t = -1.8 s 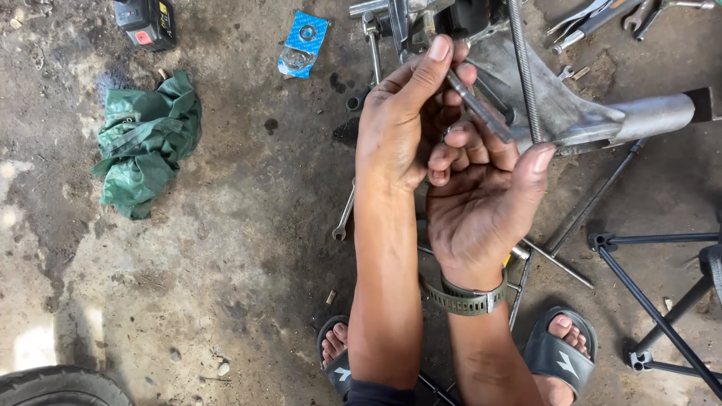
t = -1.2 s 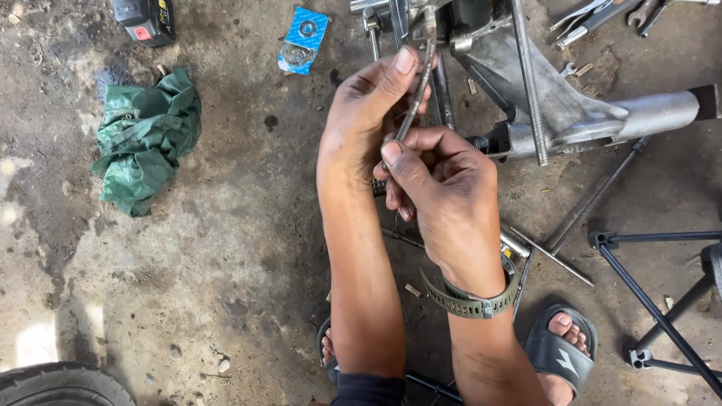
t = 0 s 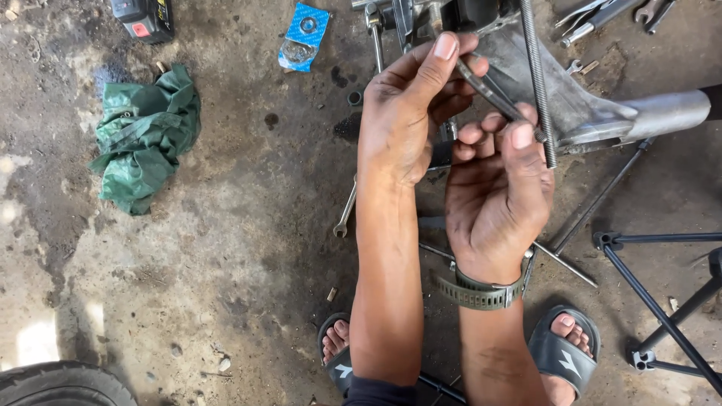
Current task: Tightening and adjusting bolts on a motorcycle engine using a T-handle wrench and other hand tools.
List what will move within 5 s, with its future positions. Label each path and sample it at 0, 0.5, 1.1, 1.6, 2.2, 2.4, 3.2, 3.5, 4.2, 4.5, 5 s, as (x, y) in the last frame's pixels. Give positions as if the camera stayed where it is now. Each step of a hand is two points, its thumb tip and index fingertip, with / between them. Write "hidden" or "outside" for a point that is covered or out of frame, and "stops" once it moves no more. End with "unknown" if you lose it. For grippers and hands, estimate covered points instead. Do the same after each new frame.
bent metal stud rod: (479, 85) (431, 85) (429, 157) (440, 208) (447, 240) (445, 234) (448, 240) stops
left hand: (449, 42)/(470, 44) (435, 44)/(480, 36) (399, 77)/(432, 85) (322, 55)/(348, 46) (383, 28)/(379, 30) (435, 49)/(440, 6) (451, 147)/(426, 150) (514, 222)/(460, 230) (525, 329)/(527, 247) (400, 186)/(400, 192) (345, 168)/(337, 144)
right hand: (508, 130)/(513, 117) (409, 148)/(413, 120) (446, 212)/(437, 210) (496, 224)/(487, 216) (474, 225)/(465, 225) (479, 220)/(470, 212) (477, 209)/(472, 222) (524, 228)/(499, 224) (562, 342)/(550, 309) (579, 351)/(563, 334) (630, 259)/(585, 249)

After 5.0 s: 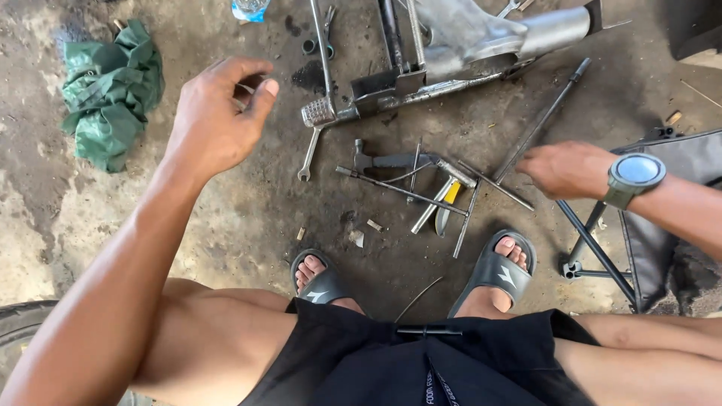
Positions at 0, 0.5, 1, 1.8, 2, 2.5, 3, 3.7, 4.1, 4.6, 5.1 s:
dark straight stud with nuts on the end: (414, 173) (414, 173) (414, 173) (414, 188) (423, 154) (390, 67) (400, 53) (397, 53) (397, 54) (400, 52) (404, 53)
left hand: (273, 88)/(268, 70) (282, 119)/(281, 104) (297, 156)/(296, 137) (359, 206)/(354, 190) (378, 178)/(373, 179) (339, 43)/(355, 60) (349, 10)/(364, 27) (351, 5)/(364, 23) (347, 19)/(374, 30) (345, 20)/(369, 28) (340, 25)/(368, 30)
right hand: (545, 174)/(512, 171) (506, 171)/(494, 168) (437, 144)/(411, 142) (420, 164)/(412, 160) (394, 165)/(382, 152) (341, 127)/(361, 96) (360, 99)/(373, 84) (353, 104)/(368, 87) (349, 98)/(367, 96) (353, 95)/(367, 89) (356, 96)/(366, 88)

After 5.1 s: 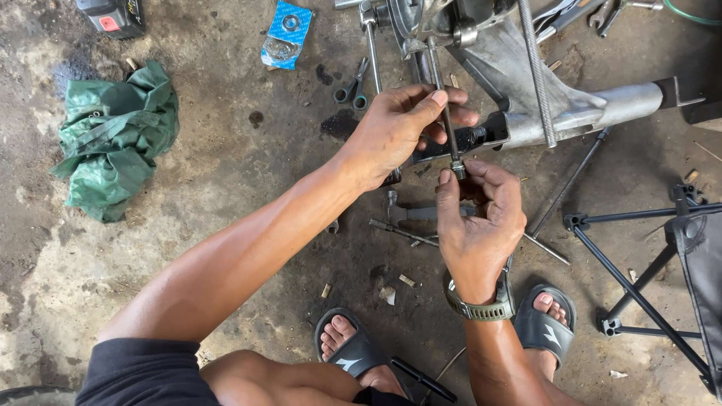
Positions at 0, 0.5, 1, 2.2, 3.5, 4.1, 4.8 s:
dark straight stud with nuts on the end: (444, 109) (454, 115) (460, 92) (453, 92) (472, 119) (459, 85) (455, 76)
left hand: (440, 97)/(464, 101) (450, 103)/(477, 108) (461, 83)/(489, 85) (453, 71)/(477, 99) (466, 109)/(474, 133) (459, 98)/(492, 98) (457, 94)/(491, 85)
right hand: (453, 169)/(469, 163) (461, 177)/(480, 172) (464, 176)/(493, 171) (477, 160)/(455, 178) (470, 153)/(479, 171) (463, 163)/(471, 182) (457, 160)/(468, 161)

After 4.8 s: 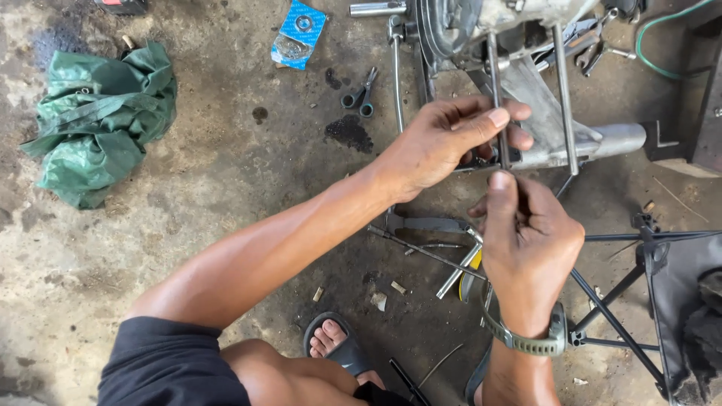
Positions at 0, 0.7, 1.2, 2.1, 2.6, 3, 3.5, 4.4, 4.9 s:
dark straight stud with nuts on the end: (499, 104) (495, 94) (486, 93) (507, 56) (470, 83) (472, 89) (476, 81) (494, 105) (510, 92)
left hand: (501, 120)/(526, 115) (495, 115)/(517, 104) (472, 93)/(476, 120) (503, 108)/(517, 111) (469, 88)/(485, 112) (466, 96)/(492, 85) (482, 110)/(493, 105) (484, 116)/(503, 118) (493, 99)/(499, 106)
right hand: (496, 180)/(500, 181) (549, 156)/(548, 180) (503, 193)/(509, 197) (487, 173)/(519, 155) (469, 185)/(494, 193) (483, 189)/(489, 204) (476, 165)/(496, 176) (481, 194)/(504, 201) (512, 187)/(467, 199)

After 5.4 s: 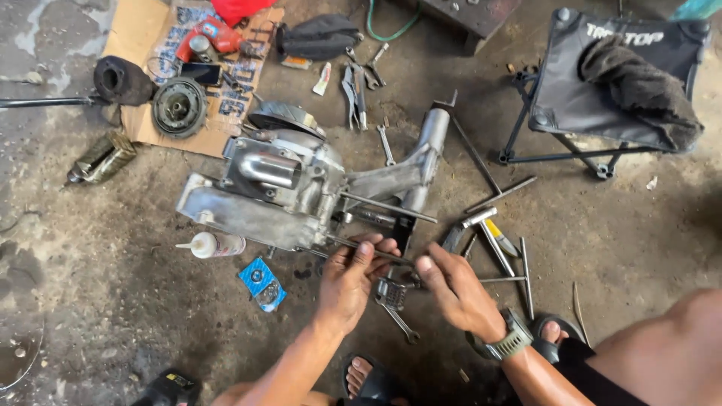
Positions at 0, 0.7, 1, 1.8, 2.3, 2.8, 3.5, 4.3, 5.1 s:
dark straight stud with nuts on the end: (372, 251) (387, 252) (372, 248) (369, 258) (362, 256) (336, 262) stops
plain silver straight stud: hidden hidden hidden (243, 138) (243, 138) (243, 138) (214, 134) (167, 127) (287, 338)
left hand: (374, 248)/(384, 240) (372, 251)/(383, 240) (368, 256)/(373, 243) (361, 255)/(362, 243) (357, 255)/(360, 250) (218, 285)/(230, 286) (267, 138)/(270, 143) (146, 121)/(139, 110) (282, 349)/(272, 334)
right hand: (424, 254)/(429, 286) (438, 267)/(438, 293) (433, 264)/(434, 287) (409, 265)/(413, 298) (403, 259)/(403, 299) unknown

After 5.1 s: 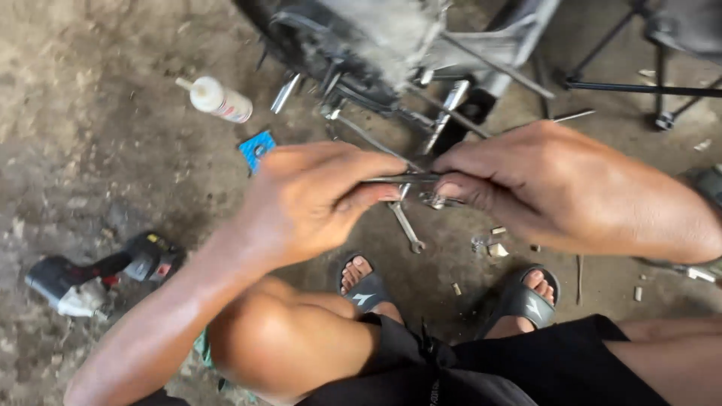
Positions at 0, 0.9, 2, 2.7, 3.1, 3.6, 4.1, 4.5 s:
dark straight stud with nuts on the end: (449, 113) (479, 123) (482, 123) (487, 124) (495, 126) (482, 119) stops
plain silver straight stud: (417, 178) (571, 196) (572, 132) (598, 108) (553, 102) (488, 113) (473, 110) (480, 108)
left hand: (401, 192)/(391, 170) (450, 129)/(449, 120) (459, 121)/(463, 98) (459, 116)/(452, 89) (467, 115)/(453, 90) (457, 117)/(457, 102) stops
right hand: (441, 195)/(449, 197) (598, 221)/(573, 232) (576, 151)/(558, 147) (610, 136)/(596, 148) (576, 127)/(557, 127) (519, 131)/(499, 118) (507, 124)/(489, 114) (512, 122)/(494, 115)

